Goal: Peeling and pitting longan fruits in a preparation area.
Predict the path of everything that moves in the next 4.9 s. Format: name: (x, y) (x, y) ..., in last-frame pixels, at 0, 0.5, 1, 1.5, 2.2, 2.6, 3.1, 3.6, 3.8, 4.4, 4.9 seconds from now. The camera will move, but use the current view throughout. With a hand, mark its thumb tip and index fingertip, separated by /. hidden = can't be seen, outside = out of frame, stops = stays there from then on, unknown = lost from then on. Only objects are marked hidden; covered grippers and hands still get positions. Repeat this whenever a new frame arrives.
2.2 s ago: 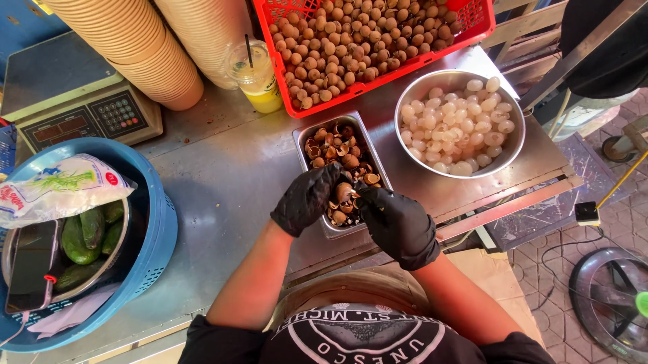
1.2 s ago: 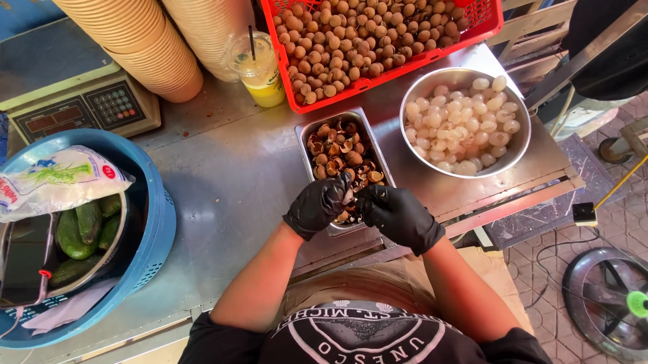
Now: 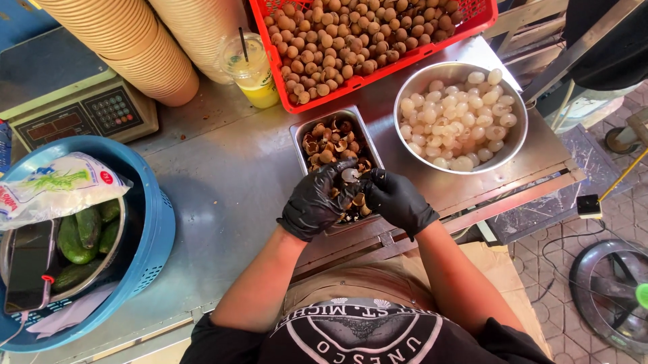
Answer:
longan fruit: (350, 176) (353, 180) (348, 180) (342, 171) (428, 85) hidden hidden hidden hidden hidden hidden
longan fruit: hidden hidden hidden hidden hidden hidden hidden hidden hidden (343, 152) (347, 175)
left hand: (354, 188)/(355, 161) (347, 186)/(358, 170) (339, 183)/(350, 172) (339, 173)/(347, 166) (429, 93)/(423, 69) (386, 50)/(382, 24) (349, 61)/(346, 45) (341, 61)/(344, 48) (353, 61)/(345, 54) (335, 152)/(348, 140) (344, 175)/(355, 166)
right hand: (365, 187)/(361, 191) (367, 185)/(357, 186) (362, 189)/(355, 187) (365, 182)/(357, 178) (367, 189)/(357, 173) (370, 197)/(358, 178) (373, 193)/(359, 171) (371, 197)/(358, 172) (372, 193)/(357, 172) (374, 191)/(366, 163) (371, 199)/(358, 175)

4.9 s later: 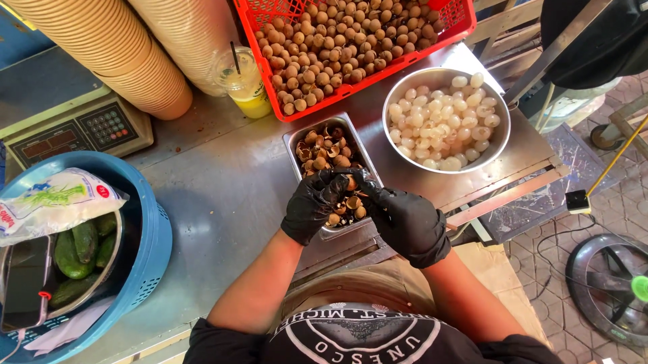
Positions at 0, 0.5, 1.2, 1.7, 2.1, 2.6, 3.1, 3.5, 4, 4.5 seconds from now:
longan fruit: (349, 183) (346, 176) (338, 179) (341, 181) (343, 187) (343, 189) (336, 200) (337, 197) (339, 194) (341, 182)
thin wooden-handled pitting tool: (390, 204) (391, 195) (359, 181) (354, 188) (358, 189) (372, 204) (386, 220) hidden hidden hidden
left hand: (347, 183)/(356, 174) (344, 179)/(352, 170) (330, 187)/(336, 169) (340, 189)/(341, 171) (339, 188)/(345, 176) (340, 192)/(348, 180) (337, 182)/(334, 191) (343, 189)/(344, 187) (337, 190)/(346, 188) (338, 185)/(344, 171)
right hand: (373, 206)/(360, 183) (362, 191)/(350, 170) (365, 195)/(366, 179) (356, 200)/(353, 187) (360, 202)/(358, 189) (357, 204)/(355, 193) (354, 216)/(359, 213) (359, 204)/(358, 199) (358, 203)/(352, 206) (361, 196)/(362, 181)

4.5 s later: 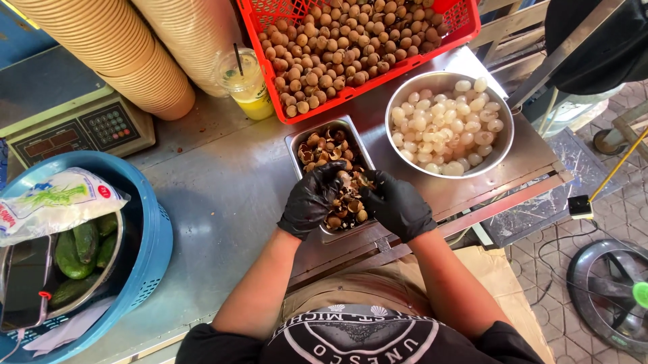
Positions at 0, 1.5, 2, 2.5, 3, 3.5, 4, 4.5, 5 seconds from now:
longan fruit: hidden hidden hidden hidden hidden hidden hidden (337, 71) (337, 184)
thin wooden-handled pitting tool: hidden hidden (407, 198) (391, 203) (389, 183) (391, 181) (395, 195) (390, 212) (375, 203)
left hand: (340, 181)/(346, 168) (340, 193)/(343, 182) (331, 179)/(330, 165) (303, 95)/(306, 84) (349, 56)/(349, 47) (304, 86)/(322, 81) (326, 82)/(334, 75) (333, 81)/(337, 64) (328, 189)/(337, 167)
right hand: (363, 192)/(364, 178) (353, 194)/(351, 180) (434, 144)/(414, 140) (384, 184)/(371, 151) (381, 152)/(367, 142) (390, 147)/(371, 140) (388, 165)/(372, 157) (384, 188)/(374, 176) (366, 207)/(357, 184)

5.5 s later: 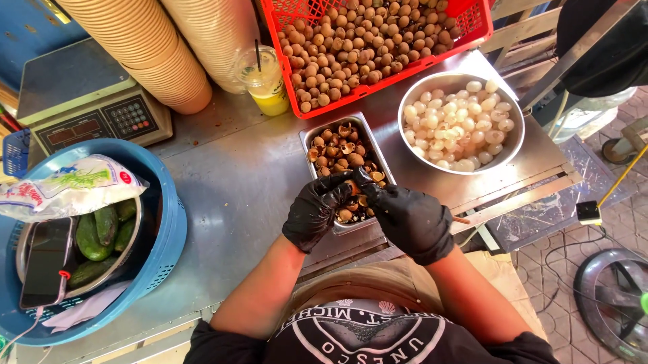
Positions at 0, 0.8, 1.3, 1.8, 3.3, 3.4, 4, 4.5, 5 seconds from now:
thin wooden-handled pitting tool: (407, 203) (366, 182) (356, 188) (354, 195) hidden hidden hidden (368, 182) (381, 174)
left hand: (347, 187)/(355, 177) (343, 187)/(349, 174) (343, 187)/(340, 170) (338, 187)/(353, 182) (351, 185)/(353, 180) (349, 177)/(345, 188) (340, 182)/(341, 167) (345, 189)/(350, 177) (349, 187)/(352, 179)
right hand: (378, 206)/(368, 193) (373, 193)/(371, 166) (361, 202)/(360, 188) (362, 207)/(360, 198) (362, 205)/(363, 199) (361, 202)/(359, 199) (369, 190)/(363, 197) (360, 192)/(359, 177) (369, 186)/(368, 174)

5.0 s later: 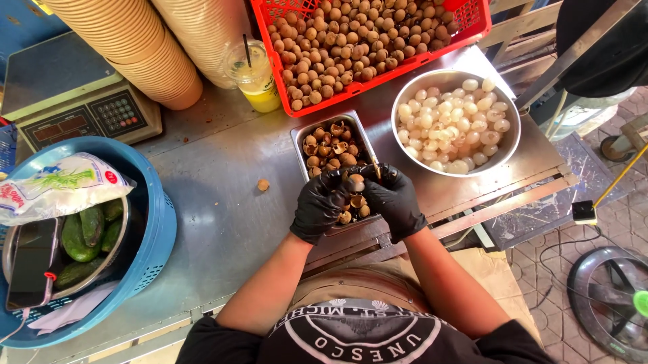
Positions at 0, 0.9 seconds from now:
longan fruit: (354, 183) (373, 176)
thin wooden-handled pitting tool: (377, 170) (393, 173)
left hand: (344, 182)/(348, 174) (357, 180)/(359, 161)
right hand: (364, 181)/(363, 170) (375, 184)/(383, 176)

